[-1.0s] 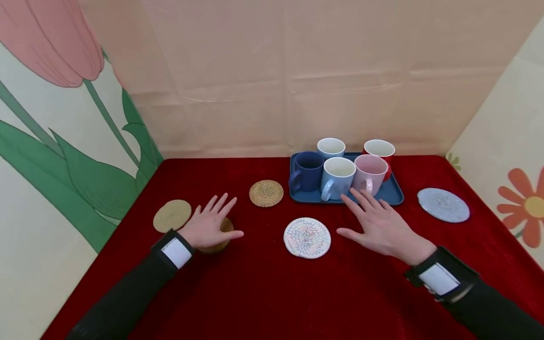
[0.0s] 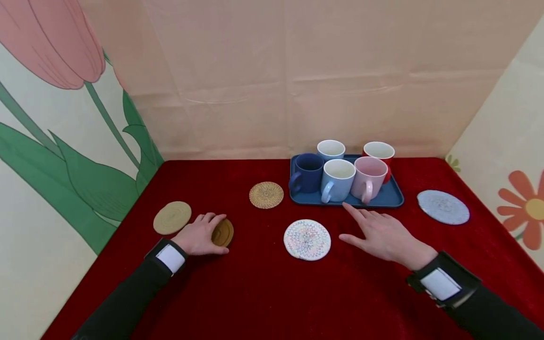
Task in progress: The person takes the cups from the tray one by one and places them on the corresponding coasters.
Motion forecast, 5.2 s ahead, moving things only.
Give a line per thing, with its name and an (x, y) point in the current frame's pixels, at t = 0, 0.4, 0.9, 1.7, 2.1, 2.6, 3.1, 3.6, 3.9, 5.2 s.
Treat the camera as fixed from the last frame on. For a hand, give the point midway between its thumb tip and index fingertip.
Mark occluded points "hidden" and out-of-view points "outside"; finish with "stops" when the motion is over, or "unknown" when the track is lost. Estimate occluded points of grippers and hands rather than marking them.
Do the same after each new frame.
brown wooden coaster: (214, 236) (217, 233) (223, 230) (225, 231) stops
woven rattan coaster: (266, 195) (266, 195) (266, 195) (266, 195) (266, 195) (267, 195) (267, 195) (267, 197) (268, 201) (269, 215)
left hand: (241, 232) (244, 231) (251, 228) (254, 225) (269, 197) (287, 192) (288, 192) (289, 197) (289, 202) (290, 214)

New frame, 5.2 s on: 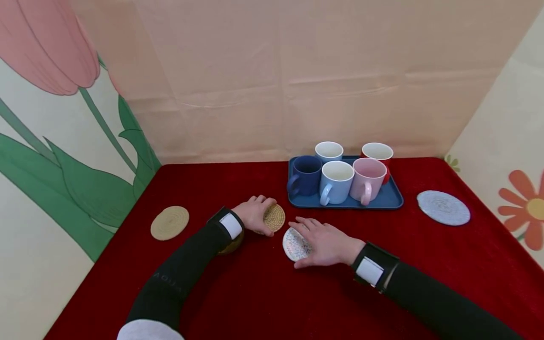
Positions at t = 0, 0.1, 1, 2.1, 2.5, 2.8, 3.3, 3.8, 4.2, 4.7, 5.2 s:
woven rattan coaster: (267, 218) (267, 218) (267, 218) (267, 218) (267, 218) (267, 218) (269, 220) (273, 225) (275, 230) (278, 235) (278, 237)
white speckled coaster: (306, 244) (306, 244) (307, 244) (327, 241) (330, 240) stops
left hand: (289, 217) (289, 217) (289, 217) (289, 217) (289, 217) (289, 217) (291, 219) (296, 224) (298, 229) (301, 235) (302, 237)
right hand: (306, 243) (305, 244) (308, 246) (328, 240) stops

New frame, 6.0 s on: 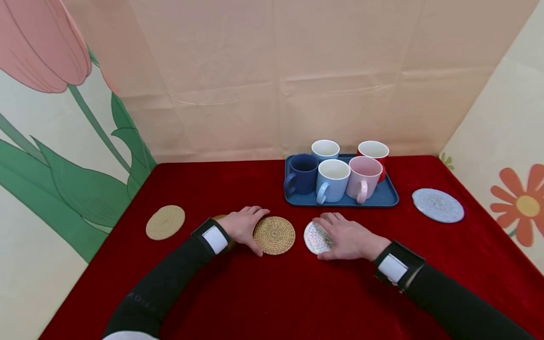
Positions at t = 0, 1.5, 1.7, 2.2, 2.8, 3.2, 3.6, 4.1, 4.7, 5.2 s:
plain beige coaster: (166, 222) (166, 222) (166, 222) (167, 221) (166, 222) (167, 224) (170, 230) (170, 233) stops
left hand: (281, 231) (215, 199) (194, 202) (190, 215) (190, 215) (192, 219) (194, 224) (195, 228) stops
right hand: (329, 238) (354, 224) (356, 224) (358, 224) (358, 224) (357, 223) (359, 224) stops

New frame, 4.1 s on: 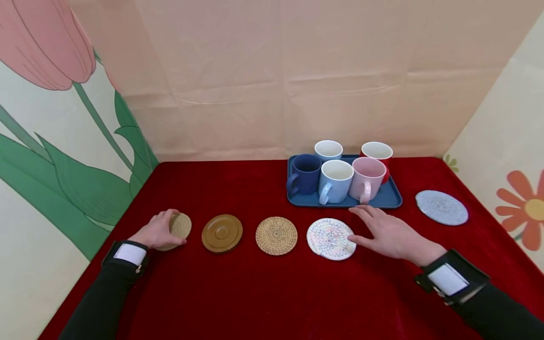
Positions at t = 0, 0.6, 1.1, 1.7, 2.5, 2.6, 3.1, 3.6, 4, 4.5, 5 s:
left hand: (197, 227) (195, 229) (195, 229) (197, 231) (205, 215) (211, 210) (246, 211) (252, 215) (248, 217) (245, 218) (244, 219)
right hand: (363, 225) (364, 225) (365, 225) (365, 225) (376, 226) (379, 226) (416, 208) (450, 200) (449, 200) (447, 201) (448, 207)

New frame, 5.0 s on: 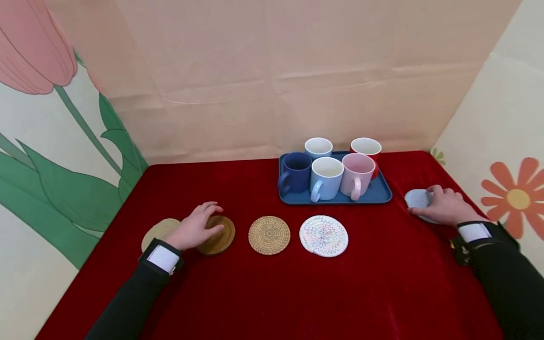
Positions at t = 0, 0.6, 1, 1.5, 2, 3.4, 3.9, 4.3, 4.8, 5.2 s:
pale blue coaster: (429, 206) (426, 213) (419, 216) (403, 221) (397, 227) (386, 237) stops
right hand: (435, 201) (431, 209) (422, 214) (406, 219) (398, 225) (388, 237) (388, 234) (381, 226) stops

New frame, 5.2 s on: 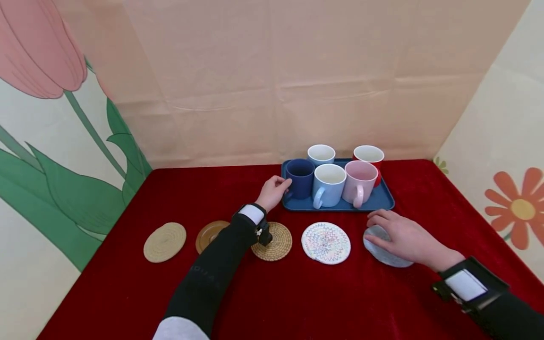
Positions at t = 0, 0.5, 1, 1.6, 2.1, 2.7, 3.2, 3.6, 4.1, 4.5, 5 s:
dark blue mug: (299, 178) (299, 179) (298, 181) (295, 180) (269, 180) (216, 190) (189, 205) (168, 213) (155, 223) (155, 228) (155, 228)
left hand: (302, 181) (306, 185) (306, 188) (302, 187) (274, 190) (218, 204) (190, 219) (172, 228) (158, 237) (157, 242) (157, 242)
right hand: (380, 235) (380, 236) (379, 235) (383, 219) (384, 214) stops

